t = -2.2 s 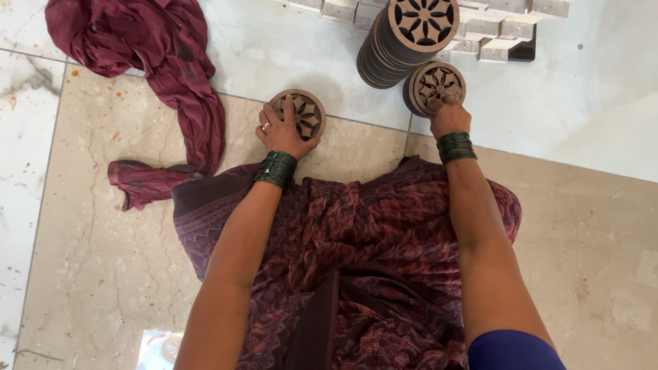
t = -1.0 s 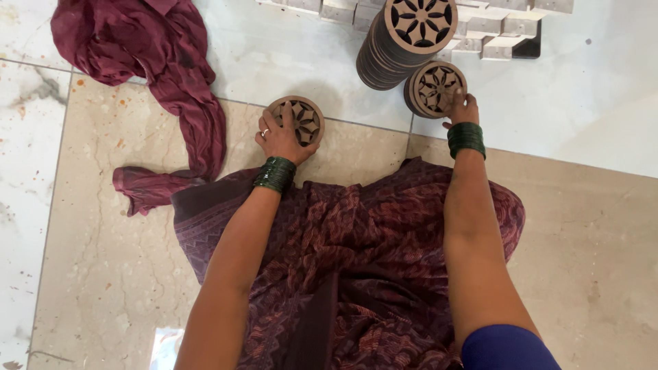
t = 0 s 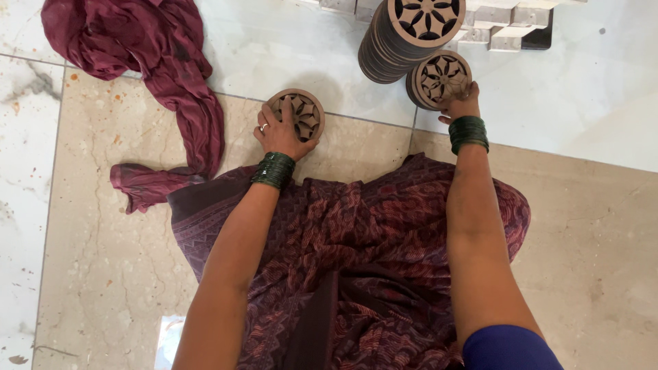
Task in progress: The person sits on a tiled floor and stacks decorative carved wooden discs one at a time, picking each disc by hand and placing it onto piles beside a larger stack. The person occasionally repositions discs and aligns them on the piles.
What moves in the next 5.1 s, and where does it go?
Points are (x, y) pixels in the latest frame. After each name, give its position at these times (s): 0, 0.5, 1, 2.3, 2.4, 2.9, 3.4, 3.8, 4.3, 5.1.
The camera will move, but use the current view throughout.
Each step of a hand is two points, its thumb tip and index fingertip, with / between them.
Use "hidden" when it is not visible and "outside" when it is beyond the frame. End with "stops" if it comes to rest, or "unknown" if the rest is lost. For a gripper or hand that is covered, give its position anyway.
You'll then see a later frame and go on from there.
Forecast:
carved wooden disc: (295, 115) (295, 115) (295, 115) (295, 115) (297, 115) (300, 111) (314, 120) (338, 126) (363, 116) (363, 108)
left hand: (315, 144)/(287, 98) (314, 146)/(285, 99) (313, 147)/(286, 99) (320, 145)/(290, 93) (321, 145)/(292, 94) (319, 152)/(303, 107) (323, 154)/(314, 116) (326, 144)/(330, 124) (316, 135)/(312, 110) (336, 110)/(325, 93)
right hand: (439, 102)/(474, 78) (445, 102)/(473, 77) (440, 96)/(475, 77) (445, 98)/(478, 79) (446, 99)/(474, 79) (378, 132)/(380, 116) (347, 137)/(362, 114) (359, 130)/(361, 121) (385, 123)/(388, 112) (380, 126)/(384, 116)

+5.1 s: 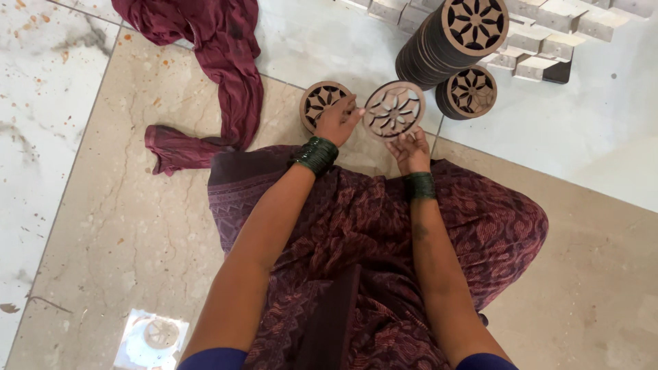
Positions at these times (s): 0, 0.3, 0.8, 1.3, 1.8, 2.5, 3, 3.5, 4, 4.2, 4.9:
carved wooden disc: (394, 110) (370, 124) (369, 127) (368, 129) (392, 118) stops
left hand: (363, 111)/(354, 95) (353, 105)/(345, 120) (355, 111)/(348, 118) (354, 113)/(346, 122) (359, 139)/(352, 117) (396, 227)/(405, 213) (283, 214)/(252, 184) (266, 149)/(279, 145) (281, 202)/(267, 191) (280, 216)/(255, 204) (270, 223)/(247, 203)
right hand: (400, 134)/(405, 125) (388, 140)/(388, 128) (390, 133)/(386, 128) (389, 133)/(385, 126) (409, 127)/(408, 120) (404, 121)/(421, 104) (365, 131)/(365, 116) (335, 157)/(328, 144) (322, 155)/(321, 140) (326, 150)/(333, 140) (372, 138)/(383, 106)

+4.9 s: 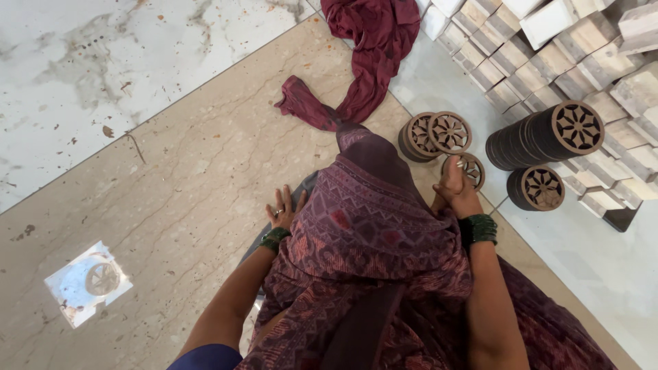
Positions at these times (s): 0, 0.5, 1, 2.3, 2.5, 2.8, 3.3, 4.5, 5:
crumpled grey rag: hidden (426, 187) (426, 187) (426, 187) (426, 187) (426, 187) (425, 210) (427, 218) (438, 254)
left hand: (308, 209)/(304, 180) (314, 209)/(306, 181) (305, 218)/(299, 189) (286, 223)/(289, 195) (288, 206)/(285, 172) (391, 214)/(398, 191) (392, 218)/(388, 216) (407, 257)/(408, 247) (393, 245)/(394, 239)
right hand: (435, 186)/(454, 171) (457, 193)/(483, 168) (354, 219)/(357, 196) (395, 192)/(394, 188) (392, 196)/(392, 191) (383, 203)/(380, 195) (402, 223)/(400, 214) (428, 235)/(419, 233) (422, 268)/(429, 267)

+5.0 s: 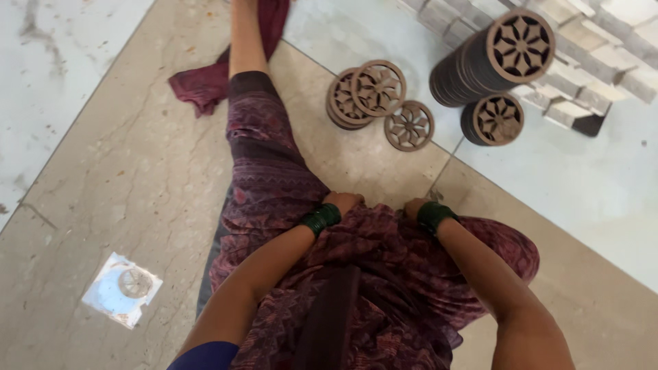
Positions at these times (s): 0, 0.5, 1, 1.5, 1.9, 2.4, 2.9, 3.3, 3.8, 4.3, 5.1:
carved wooden disc: (409, 125) (409, 125) (409, 125) (408, 126) (408, 132) (437, 129) (425, 139) (432, 129) (615, 133) (508, 123) (495, 118)
left hand: (364, 208)/(365, 200) (352, 207)/(356, 202) (345, 207)/(348, 202) (345, 200)/(351, 197) (345, 200)/(350, 196) (357, 191)/(363, 188) (358, 189)/(365, 186) (356, 189)/(363, 188) (350, 193)/(356, 190) (344, 193)/(349, 191) (339, 193)/(347, 191)
right hand: (399, 220)/(407, 216) (407, 161)/(407, 149) (523, 146)/(523, 141) (404, 158)/(401, 145) (406, 153)/(405, 144) (429, 143)/(434, 136) (438, 141)/(437, 143) (446, 141)/(445, 143) (593, 154)/(596, 150) (479, 139)/(496, 142) (465, 137)/(481, 138)

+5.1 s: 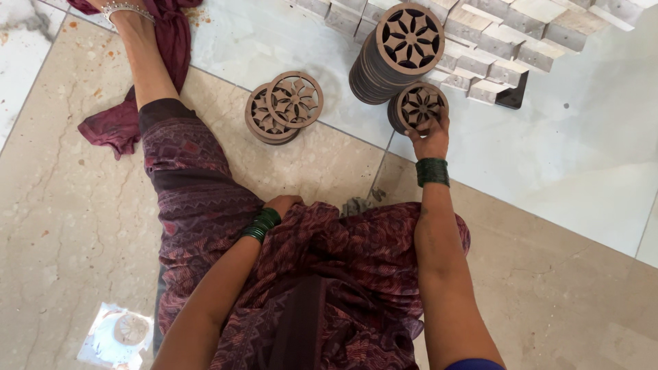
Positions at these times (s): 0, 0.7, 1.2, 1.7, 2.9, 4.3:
carved wooden disc: (295, 99) (295, 99) (295, 99) (295, 99) (341, 153) (378, 138)
short stack of wooden discs: (271, 116) (271, 116) (271, 116) (271, 116) (337, 161) (345, 159)
left hand: (297, 205)/(306, 201) (297, 206)/(305, 202) (305, 205)/(310, 202) (311, 199)/(316, 195) (325, 195)/(321, 165) (308, 195)/(315, 189)
right hand: (406, 128)/(420, 127) (404, 129)/(416, 127) (409, 130)/(413, 125) (344, 124)/(350, 112) (342, 146)/(358, 124) (388, 164)/(397, 151)

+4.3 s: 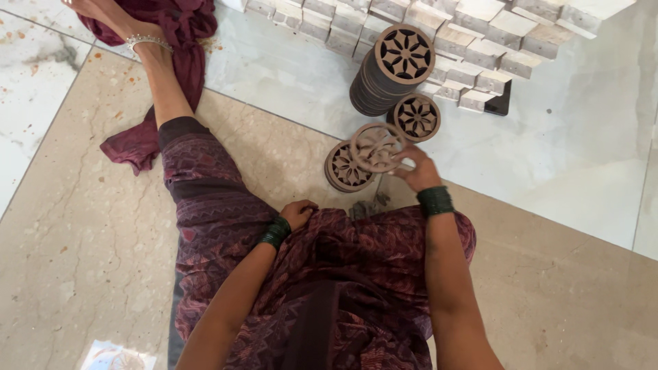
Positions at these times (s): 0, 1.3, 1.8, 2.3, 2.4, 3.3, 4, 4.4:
carved wooden disc: (378, 148) (420, 118) stops
carved wooden disc: (350, 165) (350, 165) (350, 165) (350, 165) (350, 165) (351, 163) (346, 160) (325, 176)
left hand: (314, 208)/(320, 202) (313, 216)/(319, 212) (314, 218)/(320, 213) (313, 216)/(319, 212) (313, 216)/(319, 212) (317, 208)/(321, 204) (315, 193)/(319, 190) (313, 194)/(316, 198)
right hand: (389, 174)/(396, 161) (413, 143)/(426, 138) (413, 146)/(426, 140) (415, 145)/(429, 138) (415, 144)/(430, 137) (369, 156)/(374, 144) (366, 154)/(367, 143) (343, 169)/(344, 151)

